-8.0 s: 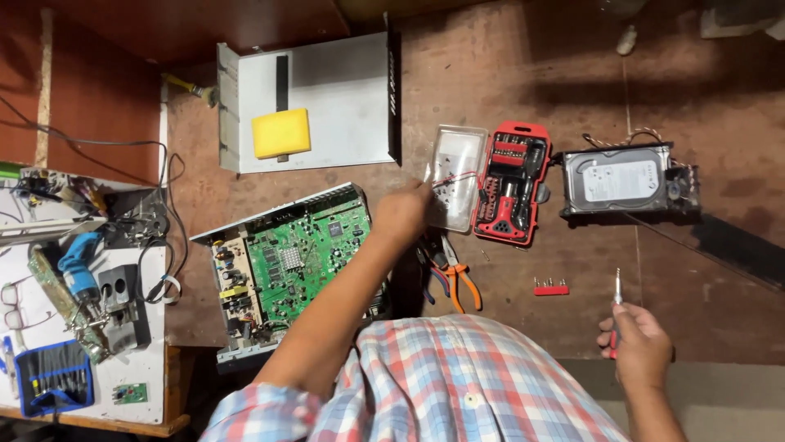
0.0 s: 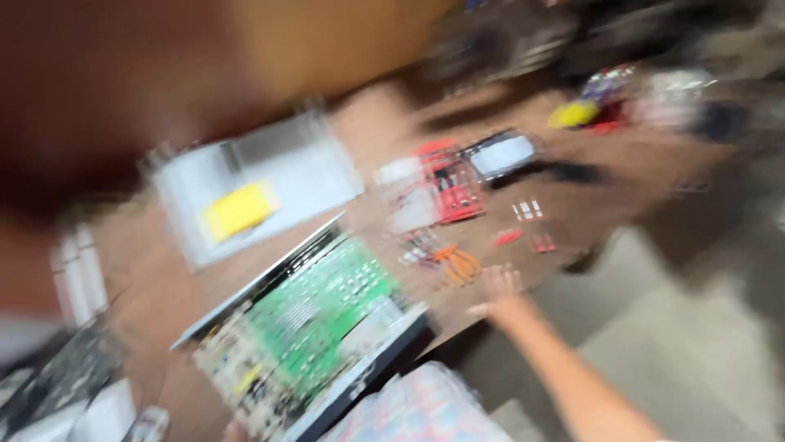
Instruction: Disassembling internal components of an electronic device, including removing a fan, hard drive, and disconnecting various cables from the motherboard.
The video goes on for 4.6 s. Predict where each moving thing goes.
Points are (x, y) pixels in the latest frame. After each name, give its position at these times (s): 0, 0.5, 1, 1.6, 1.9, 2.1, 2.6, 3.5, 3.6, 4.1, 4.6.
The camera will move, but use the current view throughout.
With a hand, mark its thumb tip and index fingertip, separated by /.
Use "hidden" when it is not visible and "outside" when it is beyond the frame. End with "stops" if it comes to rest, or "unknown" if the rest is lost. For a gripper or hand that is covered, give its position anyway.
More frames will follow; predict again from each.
grey data cable with black plug: hidden (334, 382) (364, 368) (367, 360) (370, 359) (370, 361) (368, 376) (373, 361) (327, 381) stops
left hand: (287, 393)/(297, 419) (254, 419)/(258, 421) (365, 328)/(364, 343) (374, 328)/(375, 324) (376, 321)/(371, 320) (372, 326)/(374, 323) (354, 326)/(358, 332) (359, 323)/(361, 317) (366, 322)/(370, 316) (374, 314)/(374, 316) (374, 316)/(376, 317)
right hand: (471, 310)/(484, 269) (479, 307)/(494, 264) (491, 259)/(504, 249) (483, 264)/(496, 253) (483, 265)/(497, 253) (483, 266)/(497, 254) (481, 263)/(496, 254) (486, 264)/(499, 264) (488, 264)/(500, 268) (495, 262)/(507, 274) (499, 262)/(510, 275)

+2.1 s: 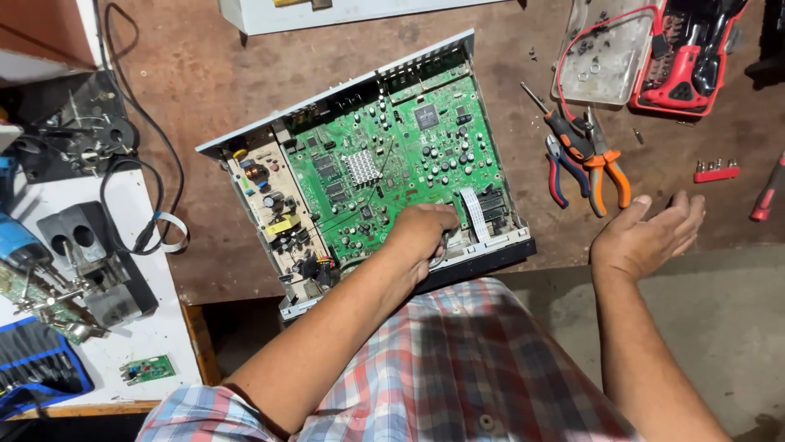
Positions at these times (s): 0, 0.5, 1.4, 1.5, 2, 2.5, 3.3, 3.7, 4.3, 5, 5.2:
grey data cable with black plug: (435, 259) (429, 280) (443, 265) (383, 257) (389, 259) (388, 258) (391, 255) (392, 255) (386, 252) stops
left hand: (456, 220)/(459, 216) (435, 218)/(435, 219) (442, 215)/(446, 203) (451, 218)/(459, 209) (466, 213)/(464, 213) (466, 219)/(468, 219) (467, 219)/(469, 222) (469, 218)/(471, 217) (466, 213)/(467, 213) stops
right hand: (645, 201)/(678, 194) (647, 200)/(679, 196) (648, 198)/(667, 207) (648, 197)/(662, 209) (658, 197)/(660, 216) (662, 196)/(661, 217) (661, 196)/(670, 212) (660, 198)/(671, 211) (659, 196)/(679, 205) (650, 197)/(677, 196) (649, 198)/(676, 197)

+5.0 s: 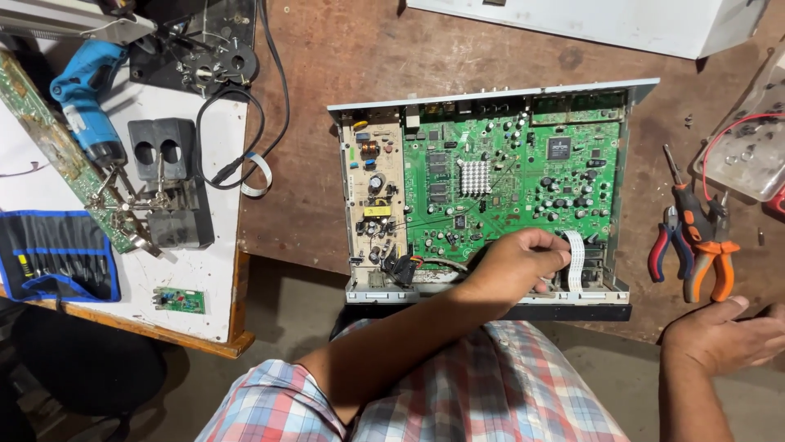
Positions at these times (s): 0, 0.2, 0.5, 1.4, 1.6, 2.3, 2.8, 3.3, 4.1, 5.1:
grey data cable with black plug: (456, 265) (456, 267) (457, 266) (454, 265) (454, 265) (457, 270) (486, 283) (473, 266) (478, 264) (521, 279)
left hand: (567, 259)/(567, 255) (562, 259)/(564, 256) (565, 258)/(568, 253) (561, 257)/(564, 255) (559, 257)/(564, 256) (563, 268)/(568, 263) (310, 181)/(317, 168) (356, 176)/(344, 149) (356, 177)/(342, 151) (355, 176)/(342, 144)
right hand: (742, 301)/(771, 308) (740, 301)/(770, 309) (740, 301)/(765, 310) (742, 303)/(758, 316) (743, 301)/(751, 319) (742, 305)/(718, 319) (753, 302)/(759, 309) (495, 259)/(498, 254) (482, 259)/(496, 261) (423, 308)/(413, 258)

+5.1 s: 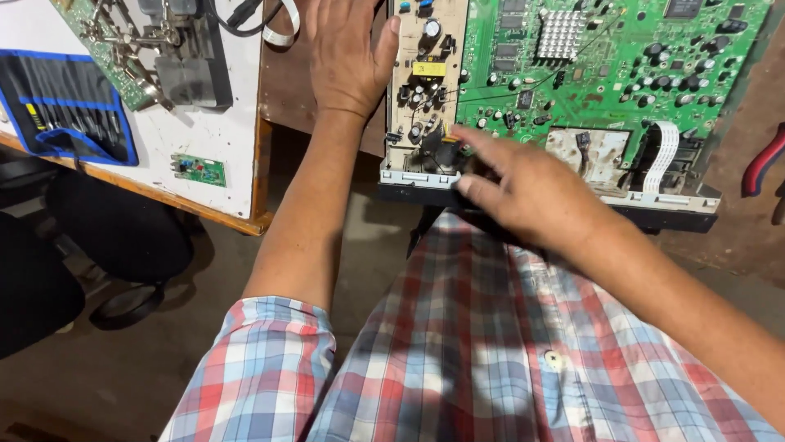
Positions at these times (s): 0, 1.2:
right hand: (458, 190)/(452, 135) (475, 239)/(481, 174)

